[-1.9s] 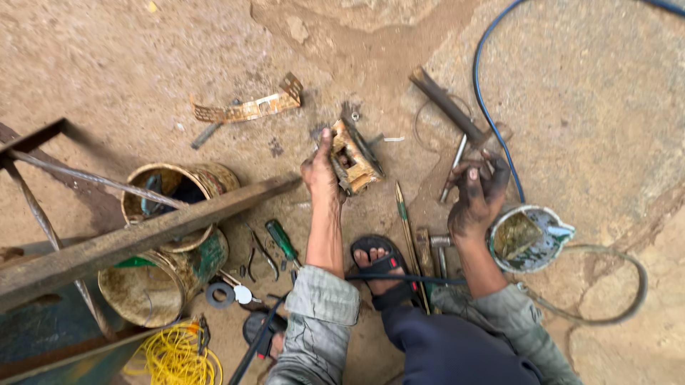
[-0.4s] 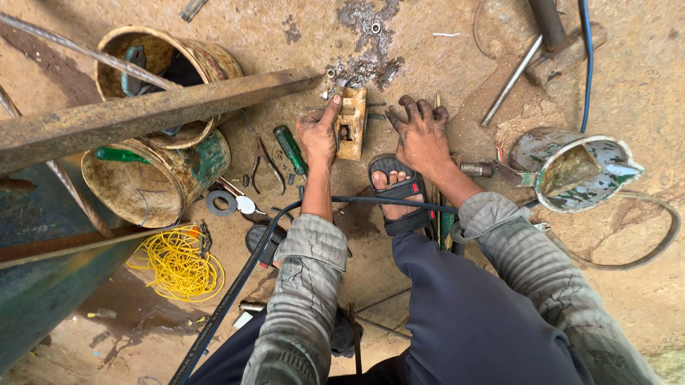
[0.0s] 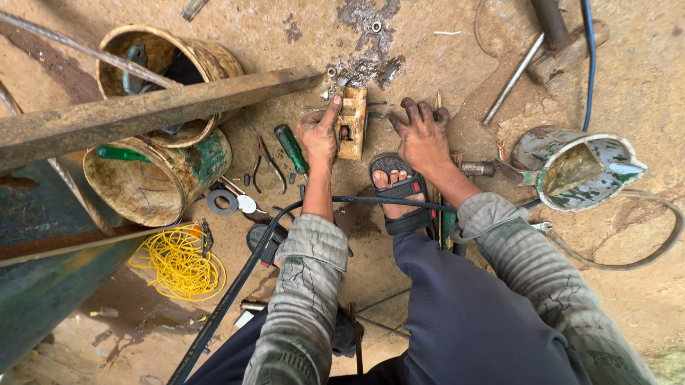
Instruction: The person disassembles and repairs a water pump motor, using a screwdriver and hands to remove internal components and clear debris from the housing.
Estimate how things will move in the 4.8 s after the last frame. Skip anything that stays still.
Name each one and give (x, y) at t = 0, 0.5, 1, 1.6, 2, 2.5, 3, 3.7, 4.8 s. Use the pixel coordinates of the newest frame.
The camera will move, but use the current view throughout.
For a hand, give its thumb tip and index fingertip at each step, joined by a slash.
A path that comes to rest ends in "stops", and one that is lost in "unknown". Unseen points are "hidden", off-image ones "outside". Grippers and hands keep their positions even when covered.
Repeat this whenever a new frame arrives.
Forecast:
rusty round pump housing: (350, 123) (354, 122) (342, 114) (361, 119) (357, 122) (355, 121) (353, 120) (357, 120) (387, 150)
left hand: (335, 99)/(336, 125) (337, 100)/(338, 128) (320, 101)/(316, 100) (320, 102)/(325, 112) (329, 104)/(335, 119) (336, 102)/(338, 127) (335, 100)/(338, 125) (338, 99)/(341, 120) (273, 104)/(273, 96)
right hand: (405, 136)/(388, 115) (409, 133)/(388, 112) (478, 179)/(472, 152) (558, 161)/(571, 169) (588, 175)/(604, 173) (408, 141)/(390, 105) (401, 141)/(396, 98) (402, 150)/(396, 106) (459, 188)/(466, 182)

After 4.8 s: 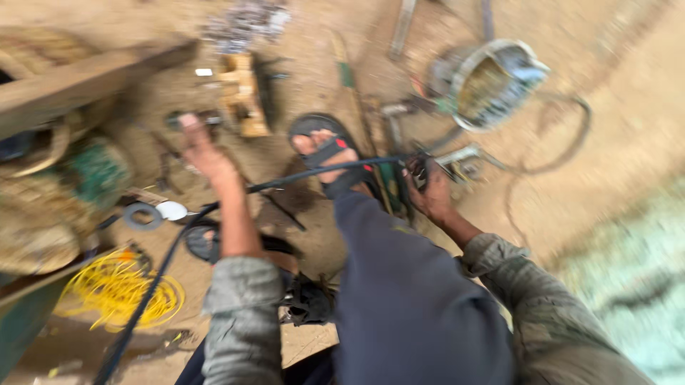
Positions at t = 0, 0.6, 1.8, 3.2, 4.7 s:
long green-handled screwdriver: (237, 167) (237, 167) (237, 167) (292, 171) outside
left hand: (194, 116)/(197, 108) (235, 310)/(225, 292) outside (119, 294)/(139, 282) outside
right hand: (406, 171)/(412, 164) (462, 202)/(467, 180) outside (303, 170)/(310, 172) outside

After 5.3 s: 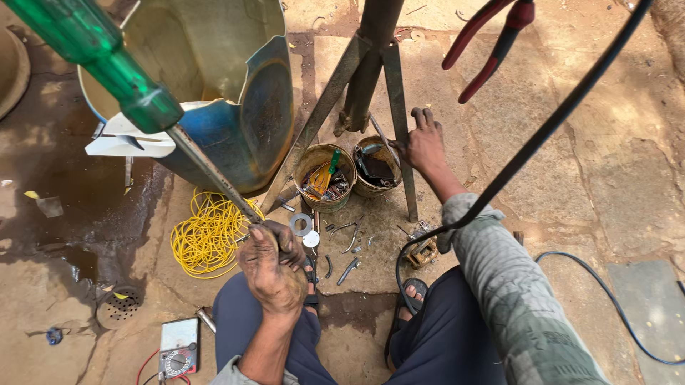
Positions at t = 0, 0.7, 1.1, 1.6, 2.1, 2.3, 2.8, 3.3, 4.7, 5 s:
rusty round pump housing: (422, 248) (422, 248) (411, 257) (401, 266) (415, 265) (425, 272) (445, 242) (434, 246) (426, 243) (419, 253)
long green-handled screwdriver: (171, 128) (363, 179) (629, 267) (571, 321) (559, 360) (552, 366) (524, 327) (545, 345) (504, 285) (506, 316)
left hand: (252, 232)/(286, 242) (343, 247)/(343, 258) (485, 257)/(465, 268) (403, 250)/(383, 247) (417, 263)/(406, 276) (434, 288)/(423, 281) (443, 240)/(436, 222) (432, 242)/(436, 230) (413, 257)/(414, 234) (416, 249)/(421, 226)
right hand: (391, 144)/(417, 144) (562, 95)/(544, 95) outside/(676, 247) (683, 336)/(636, 309) (640, 355)/(616, 347) (641, 363)/(614, 348) (619, 349)/(577, 311) (662, 373)/(634, 333) (610, 292)/(579, 286) (610, 307)/(567, 293)

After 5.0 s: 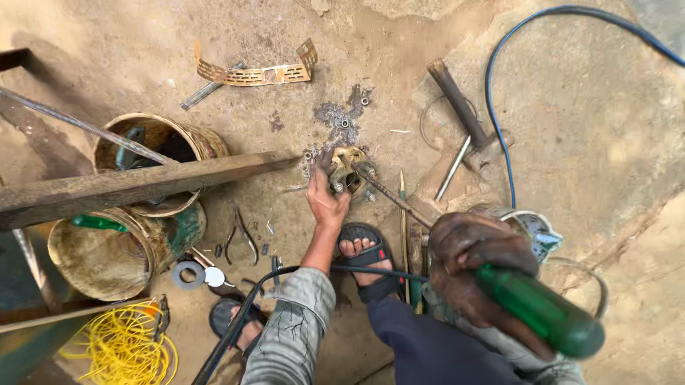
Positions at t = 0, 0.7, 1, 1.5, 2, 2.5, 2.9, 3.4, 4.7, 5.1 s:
rusty round pump housing: (349, 171) (341, 154) (341, 149) (332, 133) (338, 154) (328, 145) (331, 139) (330, 149) (344, 143) (344, 135)
long green-handled screwdriver: (449, 241) (443, 181) (460, 199) (457, 157) (451, 176) (482, 209) (486, 184) (482, 195) (455, 190) (486, 190)
left hand: (342, 171)/(322, 143) (331, 159)/(314, 142) (329, 151)/(311, 127) (318, 155)/(297, 139) (330, 154)/(309, 133) (318, 144)/(298, 123) (322, 140)/(303, 122) (323, 141)/(296, 129) (335, 148)/(319, 125) (330, 147)/(306, 124)
right hand: (553, 261)/(490, 224) (461, 174)/(448, 190) (490, 179)/(468, 207) (503, 188)/(483, 219) (488, 166)/(477, 188) (519, 217)/(508, 226) (514, 195)/(508, 214) (492, 193)/(499, 212) (464, 219)/(477, 228) (494, 208)/(501, 222)

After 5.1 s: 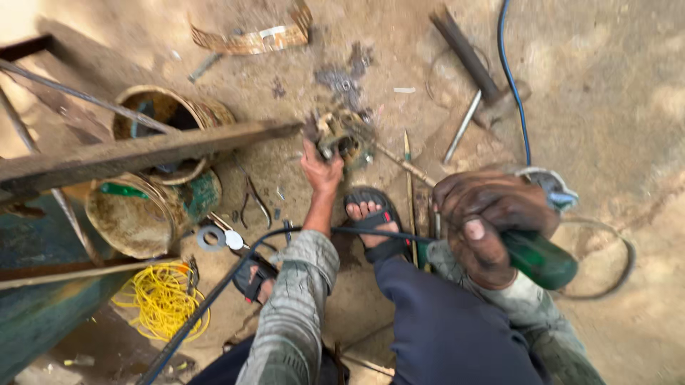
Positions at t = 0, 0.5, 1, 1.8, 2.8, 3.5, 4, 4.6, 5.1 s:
rusty round pump housing: (344, 137) (344, 147) (337, 151) (350, 146) (383, 130) (369, 110) (357, 116) stops
long green-handled screwdriver: (460, 203) (463, 196) (443, 186) (557, 214) (524, 196) (520, 208) (466, 188) (475, 219) (486, 210)
left hand: (330, 148)/(306, 126) (331, 156)/(317, 143) (322, 154)/(310, 145) (335, 150)/(320, 132) (364, 151)/(346, 129) (343, 129)/(353, 139) (402, 161)/(408, 161) (431, 164)/(422, 190) (444, 155)/(449, 175)
right hand: (465, 223)/(476, 235) (487, 214)/(501, 226) (500, 191)/(488, 192) (658, 230)/(624, 258) (590, 212)/(573, 232) (600, 256)/(589, 268) (505, 214)/(506, 229) (503, 256)/(512, 265) (491, 259)/(516, 265)

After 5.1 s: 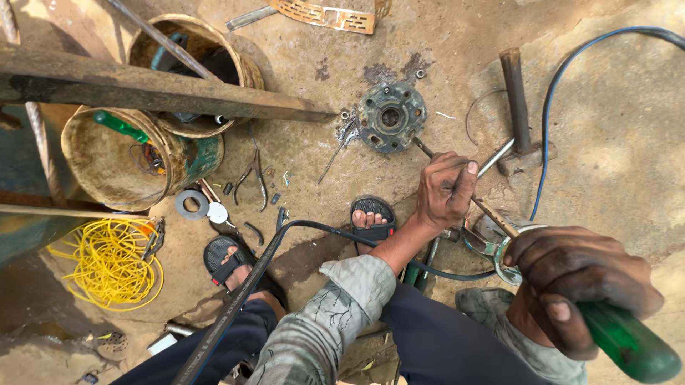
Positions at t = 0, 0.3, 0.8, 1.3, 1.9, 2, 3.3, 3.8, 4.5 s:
rusty round pump housing: (391, 117) (391, 117) (391, 117) (391, 117) (391, 117) (391, 117) (410, 91) (412, 98) (411, 92)
long green-handled screwdriver: (516, 235) (517, 250) (502, 244) (370, 242) (327, 132) (314, 140) (301, 127) (322, 130) (349, 111)
left hand: (469, 168)/(462, 187) (461, 164)/(453, 183) (466, 168)/(454, 186) (399, 168)/(391, 153) (321, 104)/(350, 131) (320, 110)/(347, 136) (307, 106)/(333, 133) (324, 106)/(345, 136) (337, 105)/(351, 134)
right hand: (549, 297)/(559, 302) (549, 296)/(551, 296) (530, 307)/(537, 312) (364, 323)/(362, 252) (442, 84)/(446, 75) (425, 77)/(431, 65) (422, 105)/(430, 98) (424, 115)/(432, 108) (423, 109)/(431, 102)

